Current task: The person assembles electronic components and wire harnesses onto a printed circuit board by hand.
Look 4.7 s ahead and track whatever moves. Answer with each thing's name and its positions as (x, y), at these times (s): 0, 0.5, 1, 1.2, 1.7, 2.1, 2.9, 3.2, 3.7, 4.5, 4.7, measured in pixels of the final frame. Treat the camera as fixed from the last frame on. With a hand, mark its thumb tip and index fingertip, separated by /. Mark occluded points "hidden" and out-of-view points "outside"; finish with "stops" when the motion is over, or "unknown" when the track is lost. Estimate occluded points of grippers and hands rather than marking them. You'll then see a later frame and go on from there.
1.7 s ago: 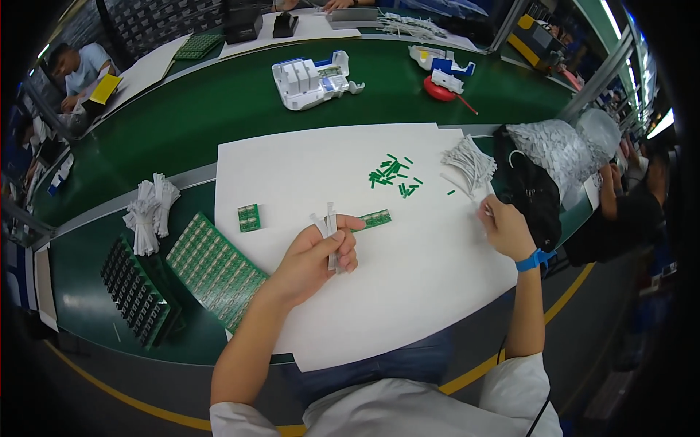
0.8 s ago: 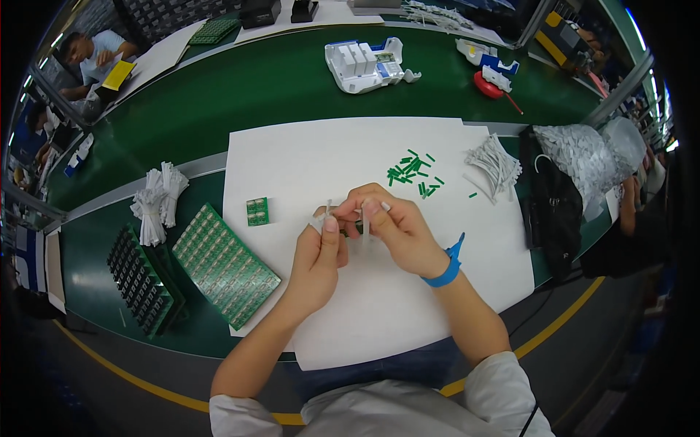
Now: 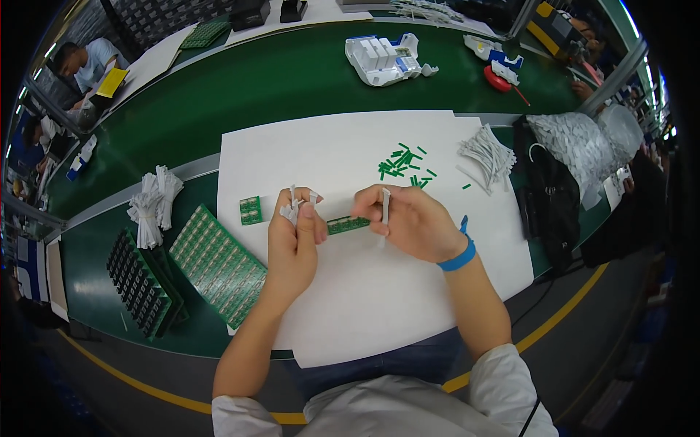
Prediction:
long narrow green circuit board strip: (343, 225) (372, 216) (380, 223) (383, 224) (385, 223) (386, 223) (398, 223) (407, 224) (414, 221) (423, 223) (423, 223)
small bunch of white ribbon cables: (294, 208) (347, 219) (354, 227) (357, 231) (360, 230) (361, 230) (366, 228) (374, 226) (381, 225) (363, 222) (371, 227)
white flat ribbon cable: (385, 208) (421, 199) hidden hidden hidden hidden (430, 205) (434, 206) (442, 204) (461, 199) (461, 199)
left hand: (309, 201)/(317, 200) (370, 230)/(353, 206) (369, 236)/(370, 218) (369, 238)/(371, 221) (369, 237)/(372, 219) (370, 237)/(373, 220) (382, 235)/(380, 220) (390, 238)/(388, 221) (396, 236)/(395, 220) (387, 217)/(384, 214) (400, 229)/(397, 228)
right hand: (388, 191)/(354, 192) (408, 200)/(408, 198) (418, 219)/(418, 212) (419, 224)/(421, 218) (418, 221)/(415, 214) (421, 219)/(421, 216) (426, 218)/(422, 215) (430, 218)/(429, 215) (433, 220)/(434, 220) (436, 232)/(437, 218) (410, 237)/(409, 223)

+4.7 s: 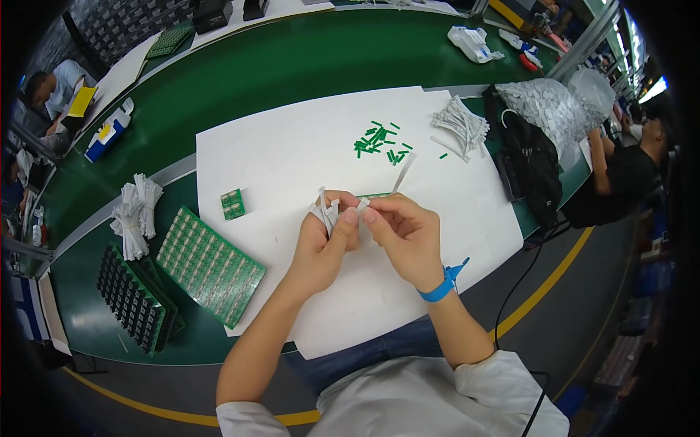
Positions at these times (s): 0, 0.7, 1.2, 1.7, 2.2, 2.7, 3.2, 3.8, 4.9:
long narrow green circuit board strip: (369, 197) (369, 197) (369, 197) (367, 200) (365, 200) (364, 200) (363, 201) (367, 202) (358, 207)
white flat ribbon cable: (404, 173) (404, 173) (404, 173) (401, 157) (399, 145) (398, 145) (400, 146) hidden hidden
white flat ribbon cable: (363, 204) (404, 203) (397, 221) (396, 177) (393, 188) hidden hidden hidden (396, 212)
left hand: (354, 210)/(353, 209) (348, 203)/(355, 222) (366, 223)/(364, 219) (351, 216)/(333, 192) (353, 216)/(344, 200) (354, 218)/(348, 201) (355, 217)/(348, 199) (355, 218)/(350, 200) (342, 202)/(342, 194)
right hand: (366, 216)/(364, 203) (402, 205)/(411, 201) (375, 222)/(377, 212) (388, 185)/(391, 176) (394, 195)/(398, 192) (392, 191)/(400, 188) (398, 193)/(402, 190) (397, 185)/(399, 181) (368, 211)/(365, 199)

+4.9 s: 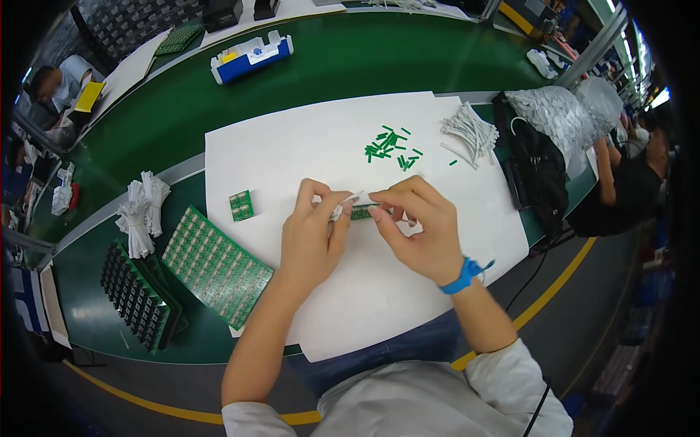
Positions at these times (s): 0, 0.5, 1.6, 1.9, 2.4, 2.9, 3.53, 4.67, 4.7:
long narrow green circuit board strip: (364, 212) (357, 208) (369, 212) (366, 214) (369, 213) (375, 211) (374, 212) (381, 212) (381, 213)
small bunch of white ribbon cables: (340, 208) (350, 229) (337, 228) (335, 232) (334, 227) (346, 225) stops
white flat ribbon cable: (402, 219) (374, 215) (418, 198) hidden hidden hidden hidden hidden hidden
left hand: (348, 207)/(349, 199) (367, 231)/(367, 253) (339, 227)/(349, 213) (340, 229)/(350, 219) (341, 225)/(350, 216) (347, 224)/(360, 215) stops
right hand: (375, 217)/(372, 205) (371, 224)/(367, 214) (393, 196)/(387, 189) (387, 204)/(388, 202) (393, 203)/(400, 198) (402, 202)/(407, 201) (400, 209)/(405, 199) (397, 200)/(398, 199) (397, 201)/(398, 200)

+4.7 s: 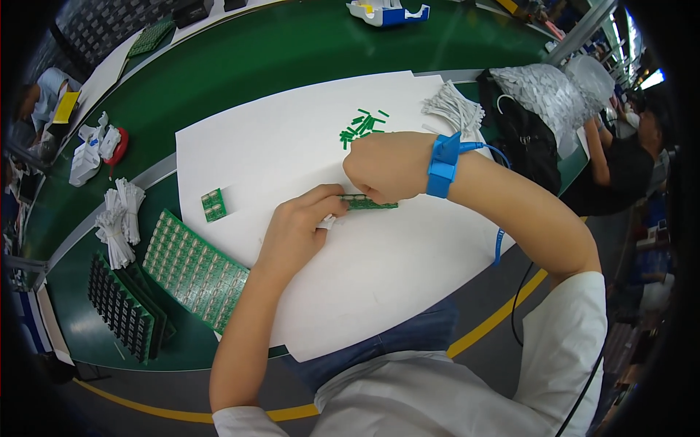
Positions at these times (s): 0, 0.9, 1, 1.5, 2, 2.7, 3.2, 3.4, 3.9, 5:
small bunch of white ribbon cables: (327, 222) (327, 223) (325, 224) (325, 221) (322, 225) (331, 212) (332, 210) (334, 210) (333, 217) (346, 225)
left hand: (324, 220)/(340, 211) (323, 221)/(339, 212) (322, 220)/(338, 211) (322, 221)/(337, 212) (330, 222)/(346, 206) (346, 220)/(342, 205) (347, 216)/(338, 205) (353, 216)/(343, 207) (342, 220)/(354, 242) (346, 216)/(353, 250)
right hand: (380, 189)/(381, 188) (384, 189)/(386, 189) (383, 189)/(385, 189) (378, 188)/(381, 188) (390, 190)/(382, 187) (362, 198)/(367, 197) (367, 201)/(369, 197) (393, 192)/(383, 189) (359, 243)/(361, 212) (361, 239)/(370, 231)

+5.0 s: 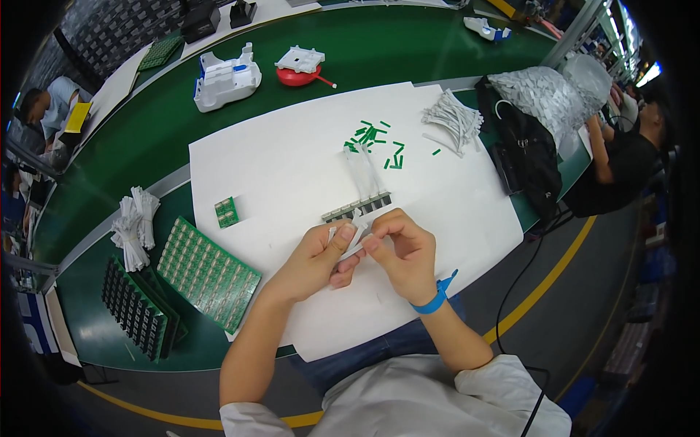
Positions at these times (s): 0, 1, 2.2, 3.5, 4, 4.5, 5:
long narrow green circuit board strip: (357, 208) (366, 220) (361, 215) (362, 217) (362, 217) (364, 218) (367, 219)
small bunch of white ribbon cables: (350, 229) (338, 225) stops
white flat ribbon cable: (372, 172) (394, 177) hidden hidden hidden hidden hidden
white flat ribbon cable: (358, 175) (379, 188) hidden hidden hidden hidden hidden
white flat ribbon cable: (354, 249) (420, 242) (386, 197) hidden hidden hidden (369, 200)
left hand: (350, 221)/(357, 253) (350, 233)/(348, 211) (353, 225)/(341, 207) (354, 225)/(345, 210) stops
right hand: (365, 243)/(373, 236) (391, 257)/(398, 247) (381, 200)/(383, 198) (375, 207)/(378, 202) (373, 209)/(380, 204) (376, 209)/(380, 202) (375, 207)/(372, 206)

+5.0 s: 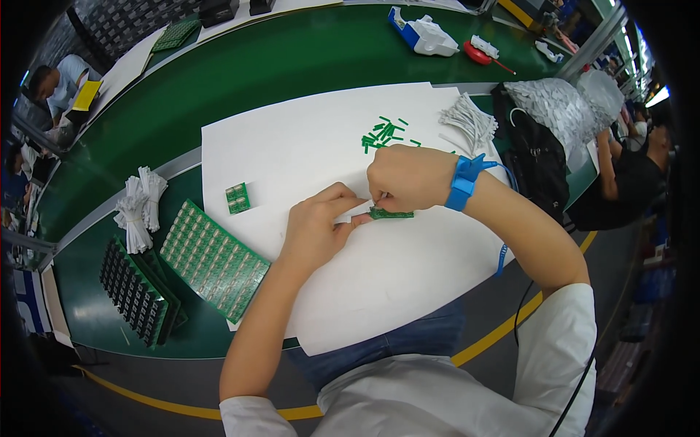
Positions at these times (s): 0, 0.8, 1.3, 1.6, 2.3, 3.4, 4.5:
long narrow green circuit board strip: (381, 214) (372, 216) (376, 213) (376, 212) (370, 212) (367, 217) (368, 218)
white flat ribbon cable: (384, 196) (384, 194) (384, 192) (387, 188) (394, 178) hidden hidden
white flat ribbon cable: hidden hidden hidden (364, 217) (426, 201) (384, 204) (382, 202)
right hand: (390, 202)/(386, 201) (390, 210)/(384, 202) (382, 208)/(372, 186) (369, 226)/(364, 215) (430, 203)/(450, 194) (385, 209)/(389, 206) (384, 214)/(384, 208)

